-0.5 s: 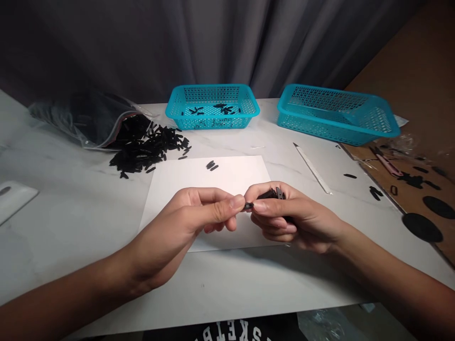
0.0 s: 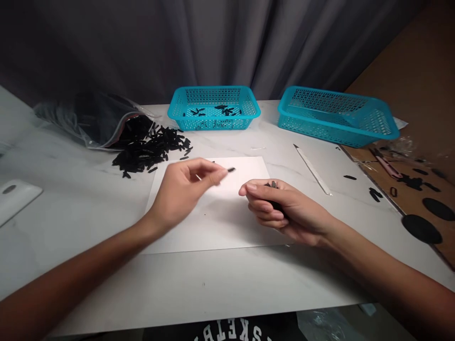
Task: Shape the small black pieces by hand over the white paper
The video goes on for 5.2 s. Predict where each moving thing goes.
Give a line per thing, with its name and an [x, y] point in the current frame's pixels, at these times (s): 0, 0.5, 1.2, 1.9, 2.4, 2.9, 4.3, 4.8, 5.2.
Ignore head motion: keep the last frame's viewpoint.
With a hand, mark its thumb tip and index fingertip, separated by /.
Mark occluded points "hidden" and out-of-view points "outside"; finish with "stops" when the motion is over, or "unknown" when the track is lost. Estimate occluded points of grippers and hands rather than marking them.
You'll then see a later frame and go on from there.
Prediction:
bunch of small black pieces: [275, 197] [263, 200] [256, 221] [258, 203] [258, 200] [260, 200] [274, 200] [275, 201] [275, 205]
small black piece: [230, 170] [204, 167] [203, 168] [203, 160] [203, 157] hidden hidden hidden hidden
left hand: [228, 171]/[224, 177] [199, 163]/[203, 157] [252, 224]/[262, 217] [228, 193]/[232, 198] [204, 154]/[206, 156] [241, 182]/[239, 183] [235, 198]/[232, 199] [234, 194]/[229, 197] [238, 188]/[234, 206]
right hand: [244, 187]/[243, 198] [235, 201]/[228, 205] [239, 243]/[256, 247] [235, 191]/[232, 208] [235, 187]/[231, 204] [237, 185]/[230, 202] [244, 191]/[240, 195] [245, 193]/[243, 195] [246, 191]/[244, 199]

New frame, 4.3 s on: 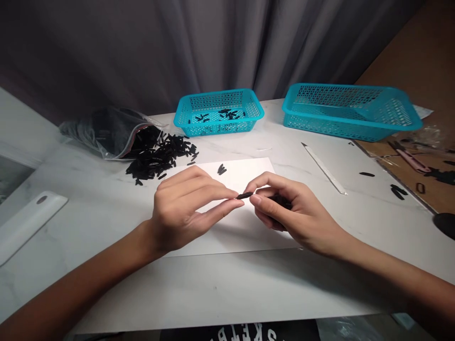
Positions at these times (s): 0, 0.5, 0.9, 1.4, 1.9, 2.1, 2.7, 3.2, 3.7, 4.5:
bunch of small black pieces: [281, 202] [282, 203] [283, 207] [282, 211] [281, 209] [282, 207] [281, 208] [292, 206] [279, 201] [277, 214]
small black piece: [245, 195] [247, 197] [246, 199] [246, 201] [245, 197] [246, 198] [245, 198] [249, 200] [215, 99] hidden
left hand: [241, 201]/[238, 202] [240, 197]/[235, 201] [243, 191]/[241, 209] [243, 190]/[238, 216] [244, 190]/[235, 216] [244, 191]/[235, 214] [242, 196]/[234, 216] [243, 190]/[246, 203] [213, 91]/[216, 105] [246, 195]/[250, 196]
right hand: [250, 194]/[246, 198] [251, 196]/[249, 198] [252, 194]/[251, 202] [250, 196]/[251, 205] [250, 193]/[254, 204] [252, 195]/[253, 202] [250, 195]/[252, 206] [255, 201]/[255, 203] [255, 175]/[248, 185] [252, 177]/[252, 207]

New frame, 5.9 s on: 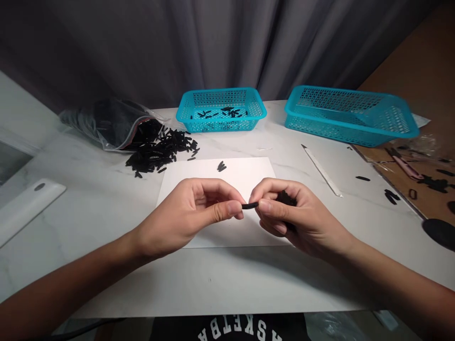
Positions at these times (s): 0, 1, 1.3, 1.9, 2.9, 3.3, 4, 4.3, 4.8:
bunch of small black pieces: [286, 201] [285, 201] [286, 200] [287, 200] [287, 198] [286, 198] [287, 197] [288, 197] [276, 202]
small black piece: [250, 206] [247, 198] [248, 198] [249, 197] [248, 199] [248, 198] [249, 198] [249, 198] [221, 176]
left hand: [246, 207]/[247, 213] [240, 194]/[240, 201] [239, 196]/[241, 201] [240, 195]/[240, 204] [241, 195]/[244, 199] [242, 197]/[249, 199] [240, 196]/[246, 196] [240, 197]/[245, 194] [218, 175]/[220, 175]
right hand: [254, 204]/[252, 206] [252, 198]/[250, 201] [254, 197]/[255, 200] [255, 195]/[259, 203] [253, 201]/[254, 201] [253, 198]/[252, 198] [255, 199]/[255, 200] [255, 199]/[256, 200] [244, 194]/[249, 188]

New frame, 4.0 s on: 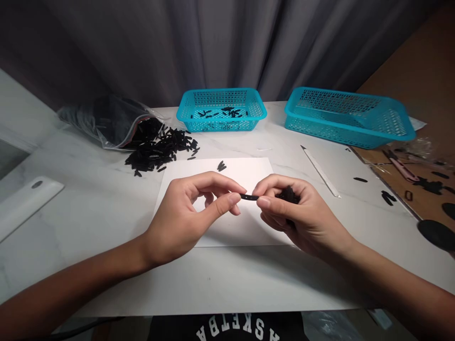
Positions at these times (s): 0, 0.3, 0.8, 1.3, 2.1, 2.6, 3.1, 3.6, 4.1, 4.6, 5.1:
bunch of small black pieces: [288, 197] [288, 197] [276, 202] [260, 212] [271, 195] [284, 198] [287, 200] [277, 198] [270, 196] [263, 195] [258, 197]
small black piece: [250, 197] [250, 197] [221, 176] hidden hidden hidden hidden hidden hidden [224, 175] [224, 175]
small black piece: hidden hidden hidden [232, 213] [238, 192] [245, 194] [248, 198] [321, 149] hidden hidden hidden
left hand: [241, 196]/[246, 195] [240, 196]/[246, 194] [218, 175]/[220, 175] [230, 201]/[247, 199] [233, 191]/[237, 191] [239, 198]/[239, 196] [241, 199]/[246, 194] [239, 198]/[241, 178] [232, 189]/[229, 179] [256, 209]/[263, 207] [256, 210]/[262, 209]
right hand: [255, 198]/[256, 199] [256, 198]/[257, 199] [245, 194]/[249, 187] [233, 222]/[239, 222] [240, 199]/[239, 196] [248, 197]/[247, 198] [250, 201]/[248, 201] [307, 152]/[307, 155] [310, 125]/[299, 138] [256, 157]/[251, 181] [251, 164]/[251, 189]

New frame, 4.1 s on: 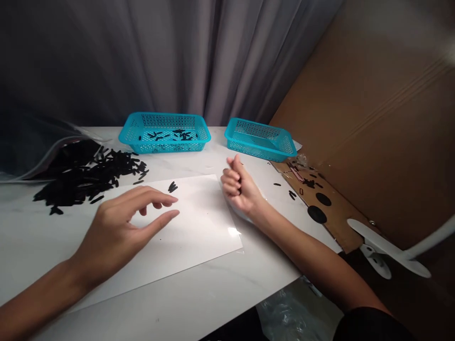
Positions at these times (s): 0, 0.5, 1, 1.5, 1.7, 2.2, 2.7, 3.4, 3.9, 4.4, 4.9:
bunch of small black pieces: [209, 212] [206, 211] [202, 214] [203, 214] [202, 221] [206, 207] [205, 202] [205, 203] [207, 203] [206, 205] [205, 206]
left hand: [175, 212]/[174, 201] [201, 226]/[207, 222] [202, 226]/[208, 224] [204, 229]/[212, 227] [192, 214]/[200, 210] [176, 205]/[178, 201] [174, 203]/[176, 209] [173, 200]/[175, 208] [174, 202]/[173, 209] [172, 201]/[175, 218] [169, 201]/[174, 214]
right hand: [234, 151]/[229, 160] [197, 178]/[196, 200] [194, 185]/[197, 207] [196, 189]/[197, 206] [192, 194]/[195, 206] [183, 196]/[183, 209] [182, 199]/[186, 209] [182, 199]/[186, 211] [183, 200]/[186, 209] [183, 200]/[181, 212] [182, 202]/[185, 214]

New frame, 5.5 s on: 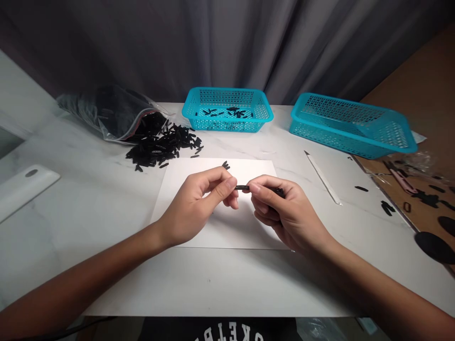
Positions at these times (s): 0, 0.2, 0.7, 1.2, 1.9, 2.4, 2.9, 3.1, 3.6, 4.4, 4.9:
bunch of small black pieces: [277, 194] [275, 199] [265, 201] [256, 221] [271, 197] [273, 200] [274, 198] [276, 194] [276, 195] [265, 203] [258, 208]
small black piece: [242, 188] [241, 186] [222, 175] [219, 173] hidden hidden hidden hidden hidden hidden hidden
left hand: [238, 178]/[235, 200] [237, 178]/[234, 201] [221, 175]/[217, 187] [249, 209]/[251, 205] [238, 183]/[236, 182] [240, 184]/[238, 183] [239, 184]/[237, 182] [238, 185]/[237, 180] [240, 185]/[236, 182] [234, 182]/[232, 182] [243, 203]/[251, 198]
right hand: [249, 183]/[252, 196] [250, 181]/[248, 194] [252, 172]/[240, 189] [243, 181]/[243, 221] [247, 181]/[244, 193] [248, 179]/[247, 192] [247, 181]/[246, 194] [247, 182]/[245, 188] [249, 183]/[247, 191] [347, 110]/[314, 132] [250, 178]/[253, 217]

